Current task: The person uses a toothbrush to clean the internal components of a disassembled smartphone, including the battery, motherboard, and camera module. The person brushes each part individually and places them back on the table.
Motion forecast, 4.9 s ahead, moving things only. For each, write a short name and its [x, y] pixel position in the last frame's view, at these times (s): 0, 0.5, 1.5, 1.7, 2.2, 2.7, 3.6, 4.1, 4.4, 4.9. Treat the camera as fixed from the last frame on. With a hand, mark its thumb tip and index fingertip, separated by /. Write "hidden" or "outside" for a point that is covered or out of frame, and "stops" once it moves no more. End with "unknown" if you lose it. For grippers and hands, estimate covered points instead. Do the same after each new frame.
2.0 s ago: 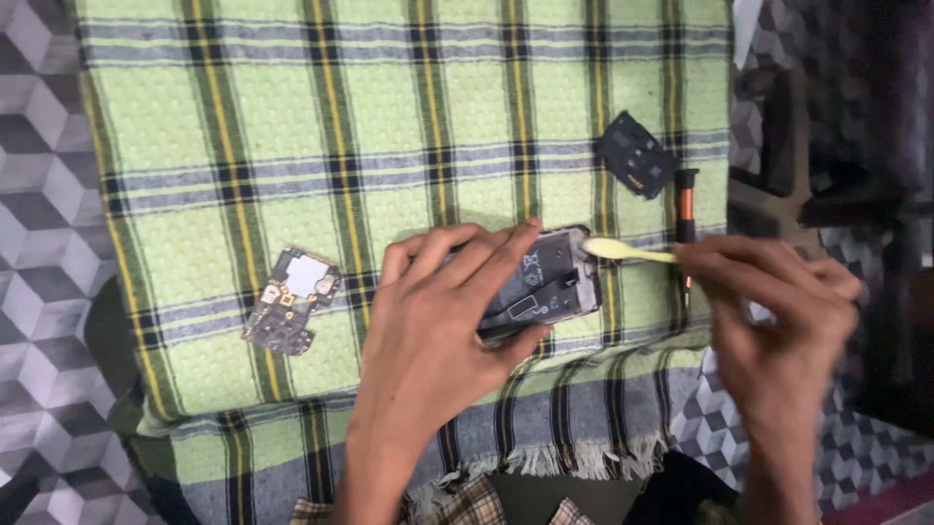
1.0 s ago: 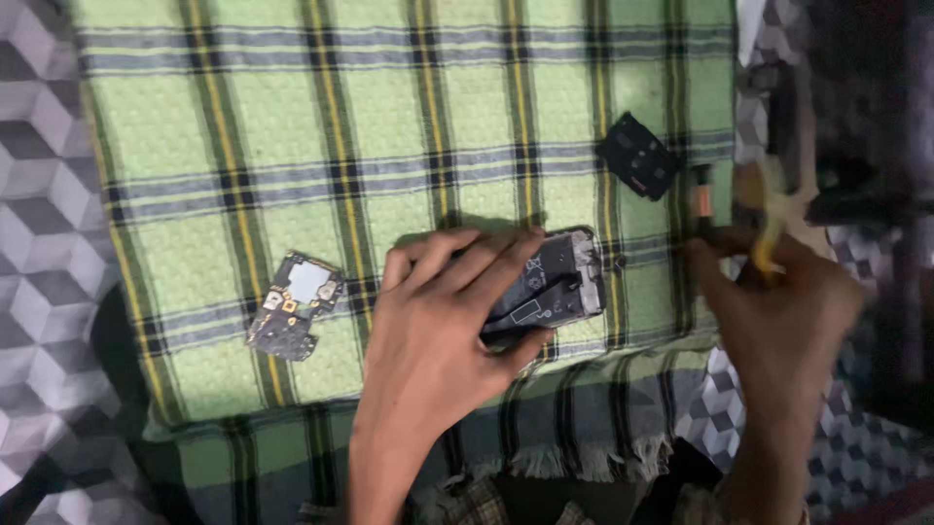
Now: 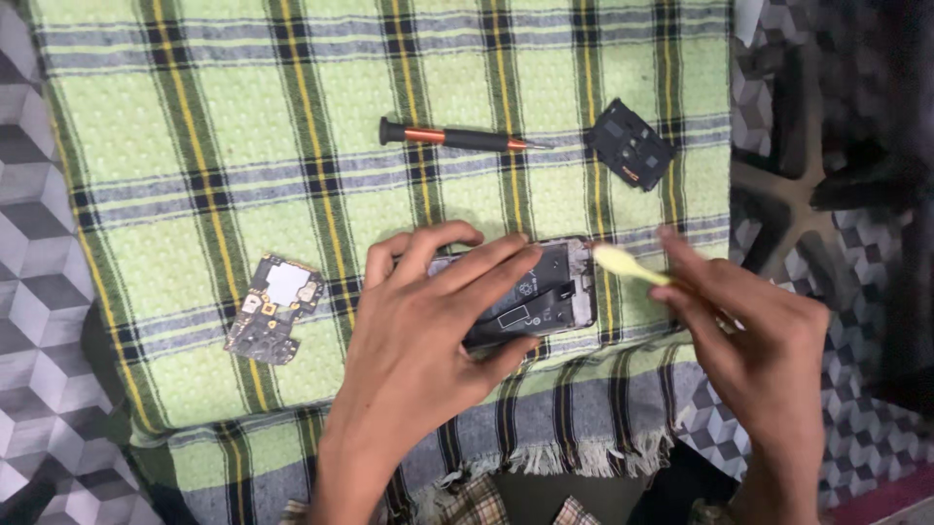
yellow and orange toothbrush: [674, 284] [628, 303] [578, 293] [582, 306] [593, 306] [590, 299] [588, 316] [579, 313] [631, 335] [668, 341]
opened smartphone body: [504, 293] [486, 273] [466, 277] stops
left hand: [535, 351]/[532, 253] [453, 337]/[554, 254] [568, 371]/[545, 265] [568, 369]/[545, 263] [569, 367]/[546, 263] [569, 370]/[548, 269] [569, 365]/[546, 266] [565, 370]/[544, 271] [569, 372]/[546, 269] [576, 373]/[548, 271]
right hand: [679, 285]/[667, 244] [640, 329]/[630, 285] [580, 303]/[586, 270] [597, 322]/[593, 289] [612, 321]/[597, 282] [610, 328]/[600, 304] [601, 325]/[592, 302] [604, 333]/[589, 307] [604, 336]/[589, 308] [614, 339]/[593, 314]

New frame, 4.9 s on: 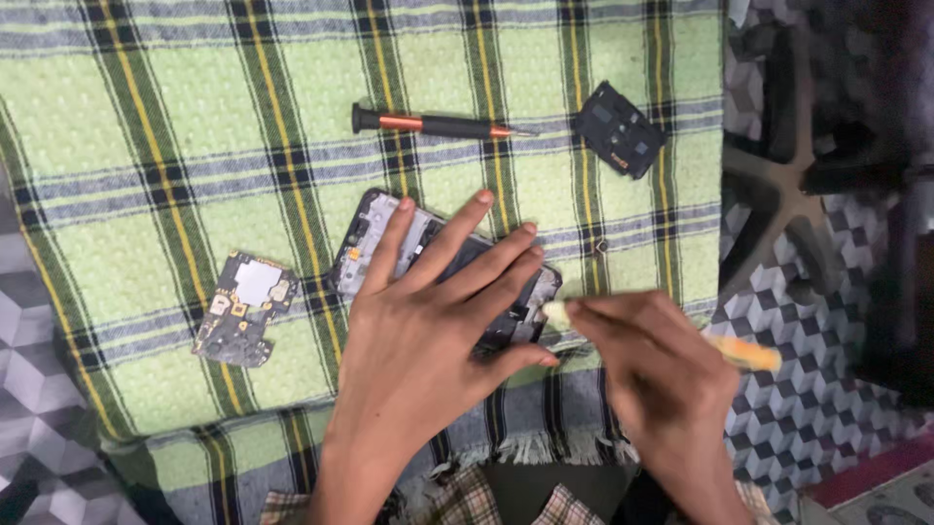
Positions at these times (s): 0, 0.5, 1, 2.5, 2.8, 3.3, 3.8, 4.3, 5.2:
yellow and orange toothbrush: [657, 335] [671, 270] [628, 210] [605, 277] [593, 358] [578, 365] [608, 374] [616, 360] [561, 380]
right hand: [601, 332]/[579, 307] [594, 324]/[566, 303] [572, 331]/[552, 317] [611, 286]/[599, 260] [576, 335]/[572, 303] [572, 334]/[566, 308] [582, 329]/[576, 303] [592, 327]/[584, 299] [563, 353]/[568, 302]

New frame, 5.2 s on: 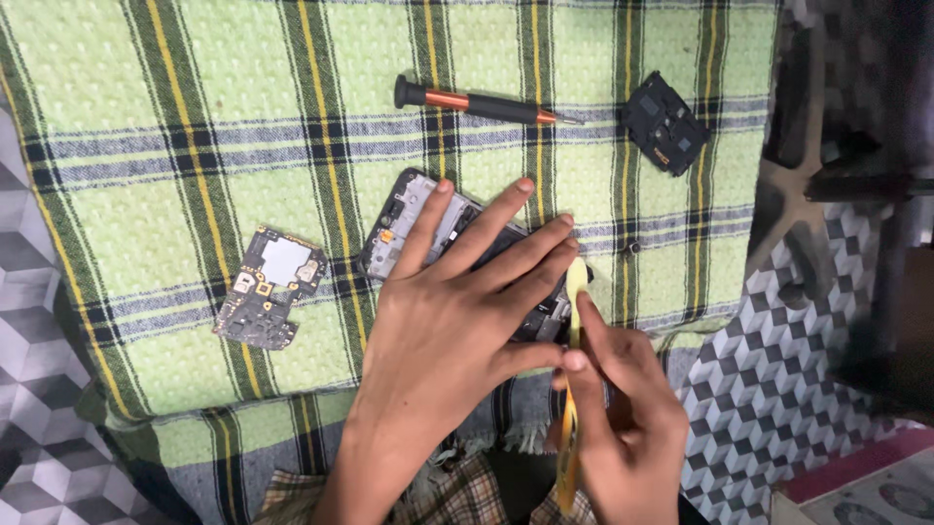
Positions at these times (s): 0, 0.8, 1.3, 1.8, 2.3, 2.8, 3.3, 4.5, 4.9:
yellow and orange toothbrush: [572, 379] [597, 334] [591, 339] [602, 331] [583, 347] [596, 330] [584, 340] [550, 354] [538, 368]
left hand: [572, 376]/[562, 258] [574, 354]/[572, 267] [572, 353]/[571, 261] [574, 355]/[570, 265] [578, 352]/[573, 258] [574, 357]/[576, 266] [569, 308]/[583, 266] [568, 296]/[586, 260] [564, 298]/[582, 263]
right hand: [576, 352]/[584, 301] [592, 365]/[598, 325] [591, 373]/[595, 335] [604, 369]/[608, 327] [590, 385]/[592, 348] [603, 369]/[604, 322] [591, 383]/[586, 340] [533, 421]/[552, 372] [550, 424]/[554, 373]

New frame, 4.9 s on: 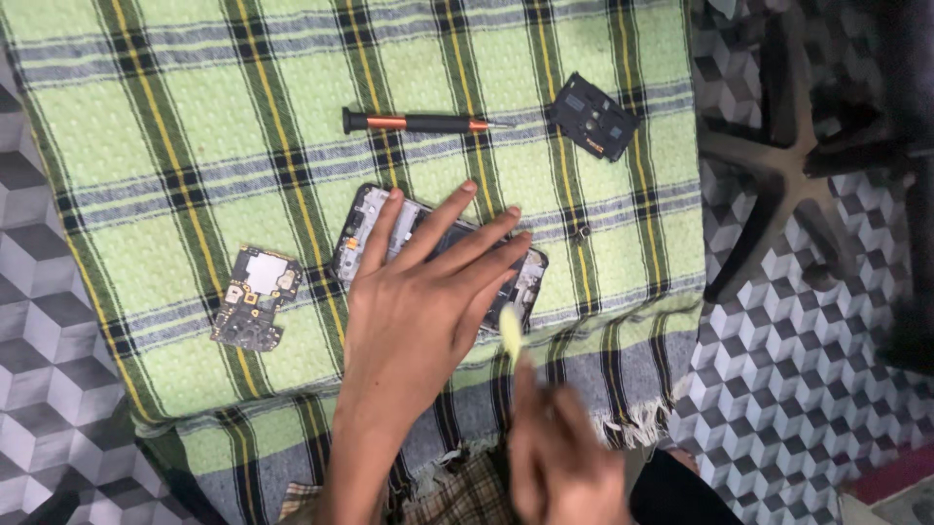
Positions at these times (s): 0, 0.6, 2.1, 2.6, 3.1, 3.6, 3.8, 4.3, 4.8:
yellow and orange toothbrush: [515, 353] [553, 344] [591, 274] [593, 296] [531, 350] [528, 380] [543, 378] [544, 372] [579, 311]
right hand: [532, 406]/[528, 355] [588, 391]/[554, 349] [616, 295]/[542, 302] [619, 324]/[549, 322] [539, 379]/[537, 350] [535, 424]/[532, 386] [548, 426]/[547, 378] [562, 433]/[554, 383] [586, 367]/[586, 318]

